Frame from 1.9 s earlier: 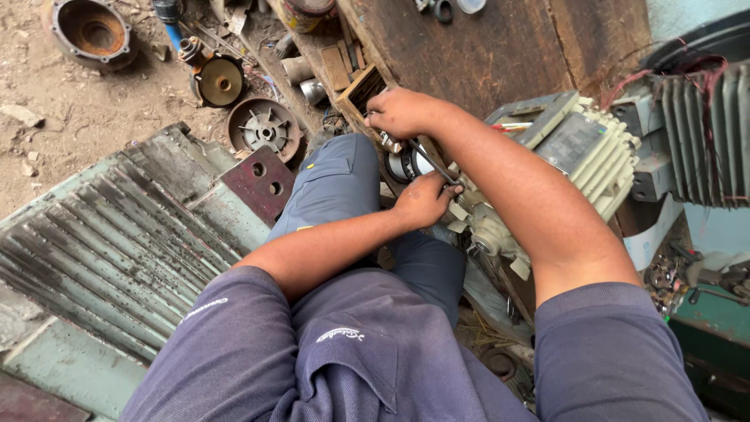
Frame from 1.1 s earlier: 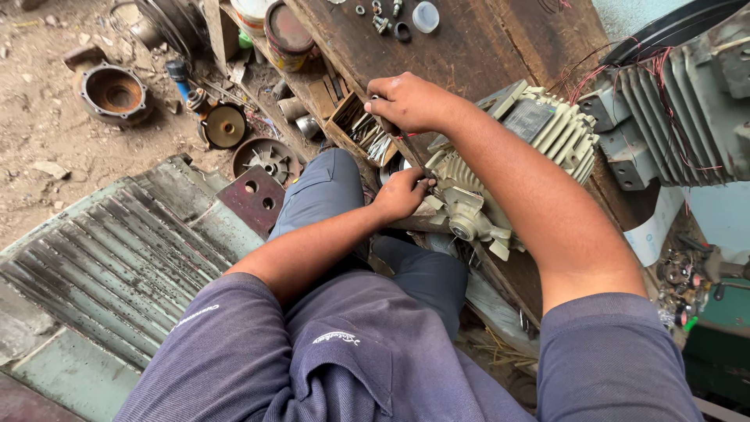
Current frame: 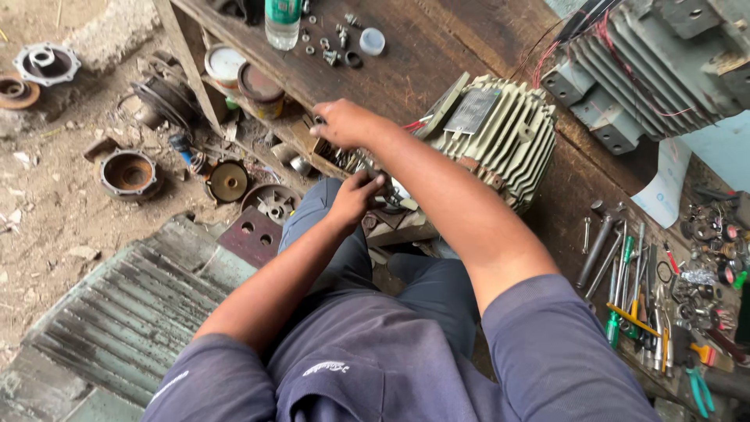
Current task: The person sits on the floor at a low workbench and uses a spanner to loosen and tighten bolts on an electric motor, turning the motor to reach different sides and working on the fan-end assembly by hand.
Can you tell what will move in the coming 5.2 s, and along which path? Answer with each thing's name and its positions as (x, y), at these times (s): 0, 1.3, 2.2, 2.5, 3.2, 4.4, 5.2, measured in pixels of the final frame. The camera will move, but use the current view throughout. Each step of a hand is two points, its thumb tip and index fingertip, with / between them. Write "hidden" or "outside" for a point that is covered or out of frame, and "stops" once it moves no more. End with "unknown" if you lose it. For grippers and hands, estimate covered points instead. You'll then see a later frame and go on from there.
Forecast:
long steel ring spanner: (349, 152) (496, 165) (502, 178) (540, 228) (522, 266) (524, 264) (505, 262)
left hand: (385, 173)/(388, 176) (446, 178)/(454, 153) (442, 176)/(459, 160) (458, 210)/(476, 205) (485, 226)/(500, 221) stops
right hand: (305, 127)/(312, 110) (528, 156)/(545, 145) (542, 171)/(554, 172) (580, 239)/(596, 239) (553, 290)/(559, 286) (560, 284)/(565, 282) (537, 291)/(539, 284)

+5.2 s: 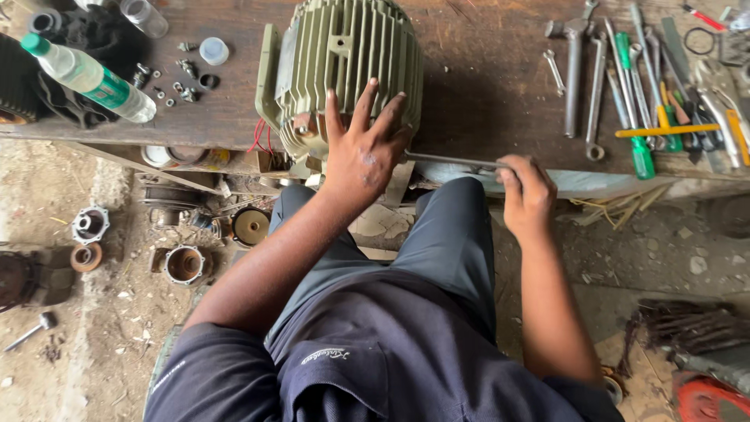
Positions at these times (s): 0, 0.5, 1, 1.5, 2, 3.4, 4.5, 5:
long steel ring spanner: (455, 161) (425, 236) (432, 191) (424, 186) (427, 187) hidden (450, 150) (439, 151)
left hand: (398, 146)/(407, 130) (382, 231)/(384, 221) (396, 172)/(398, 173) (390, 164)/(391, 170) (389, 172)/(394, 173) (389, 212)/(396, 200) (406, 135)/(416, 103) (402, 137)/(415, 105)
right hand: (506, 168)/(504, 160) (468, 236)/(468, 232) (471, 207)/(473, 199) (460, 204)/(465, 197) (448, 203)/(459, 194) (391, 207)/(397, 204) (458, 158)/(484, 154) (445, 159)/(472, 154)

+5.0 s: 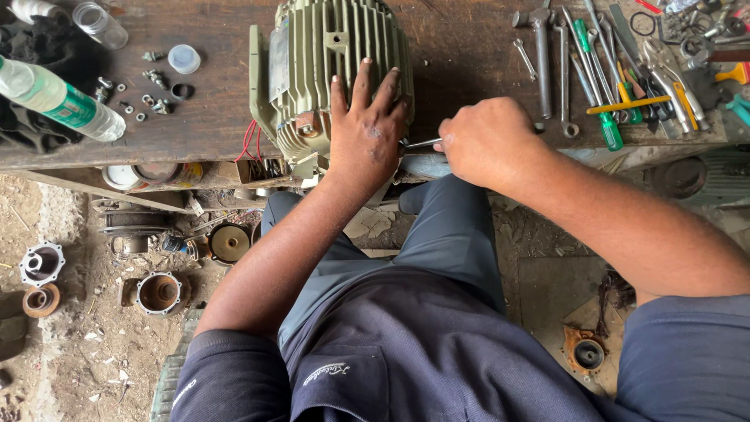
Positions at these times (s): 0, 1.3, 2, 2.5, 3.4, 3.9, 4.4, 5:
long steel ring spanner: (431, 142) (430, 141) (427, 162) (399, 174) (433, 147) (409, 147) (415, 136) (430, 131)
left hand: (393, 132)/(403, 99) (368, 141)/(372, 112) (377, 154)/(372, 115) (373, 156)/(369, 117) (368, 144)/(377, 98) (372, 140)/(372, 105) (371, 140)/(370, 111) (370, 131)/(373, 99)
right hand: (439, 149)/(463, 142) (461, 134)/(468, 131) (449, 168)/(463, 159) (405, 181)/(419, 175) (458, 151)/(467, 150) (436, 145)/(441, 144) (443, 129)/(445, 130) (447, 135)/(467, 125)

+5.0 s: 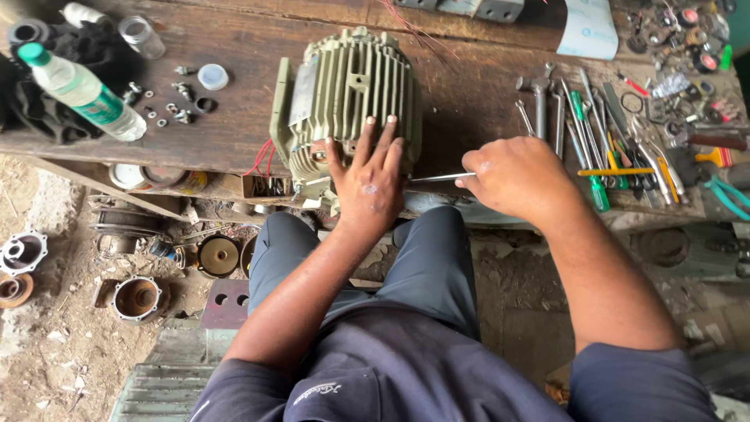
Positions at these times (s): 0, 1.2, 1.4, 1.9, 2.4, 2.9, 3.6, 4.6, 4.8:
long steel ring spanner: (445, 177) (446, 192) (445, 194) (442, 197) (434, 203) (425, 207) (424, 206) (358, 151) (324, 130)
left hand: (389, 170)/(395, 141) (390, 183)/(397, 146) (394, 186)/(399, 148) (393, 186)/(397, 147) (390, 189)/(393, 153) (387, 188)/(389, 155) (387, 190)/(390, 155) (321, 175)/(313, 158) (324, 166)/(310, 151)
right hand: (461, 183)/(481, 176) (459, 200)/(482, 136) (458, 201)/(481, 140) (451, 204)/(473, 149) (443, 208)/(463, 160) (435, 213)/(454, 166) (433, 212)/(452, 167) (383, 150)/(387, 132) (309, 125)/(309, 101)

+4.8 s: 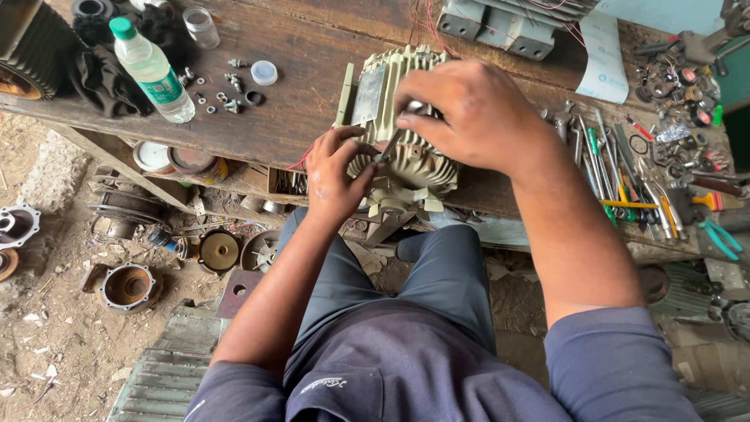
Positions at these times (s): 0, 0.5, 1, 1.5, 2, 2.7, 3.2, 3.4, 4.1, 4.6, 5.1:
long steel ring spanner: (396, 134) (370, 134) (382, 122) (379, 142) (378, 126) (379, 125) (379, 125) (380, 129) (388, 129) (395, 130) (402, 132)
left hand: (377, 167)/(368, 152) (382, 168)/(372, 142) (380, 166)/(374, 142) (378, 167)/(369, 143) (380, 167)/(371, 141) (379, 167)/(371, 141) (379, 168)/(371, 140) (379, 168)/(371, 140) (377, 167)/(375, 138) stops
right hand: (400, 125)/(406, 104) (343, 114)/(338, 90) (386, 92)/(409, 88) (368, 119)/(385, 90) (393, 133)/(390, 87) (397, 137)/(393, 90) (399, 133)/(393, 87) (400, 131)/(394, 87) (413, 129)/(408, 88) (423, 129)/(419, 92) (432, 136)/(432, 95)

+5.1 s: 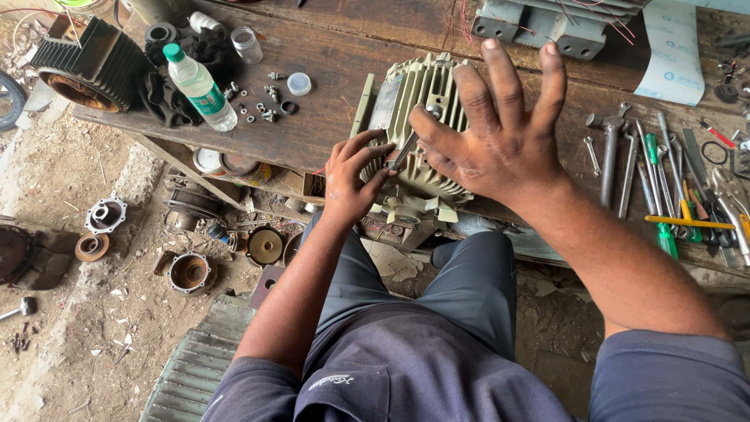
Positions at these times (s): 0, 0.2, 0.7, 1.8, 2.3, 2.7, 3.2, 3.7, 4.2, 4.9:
long steel ring spanner: (411, 141) (417, 141) (424, 145) (356, 173) (338, 178) (353, 183) (350, 180) (369, 185) stops
right hand: (435, 145)/(433, 106) (442, 150)/(443, 116) (456, 153)/(452, 121) (363, 160)/(348, 149) (304, 162)/(295, 167) (314, 171)/(312, 173) (315, 164)/(314, 163) (313, 172)/(314, 168) (314, 183)/(304, 166) (324, 168)/(313, 155)

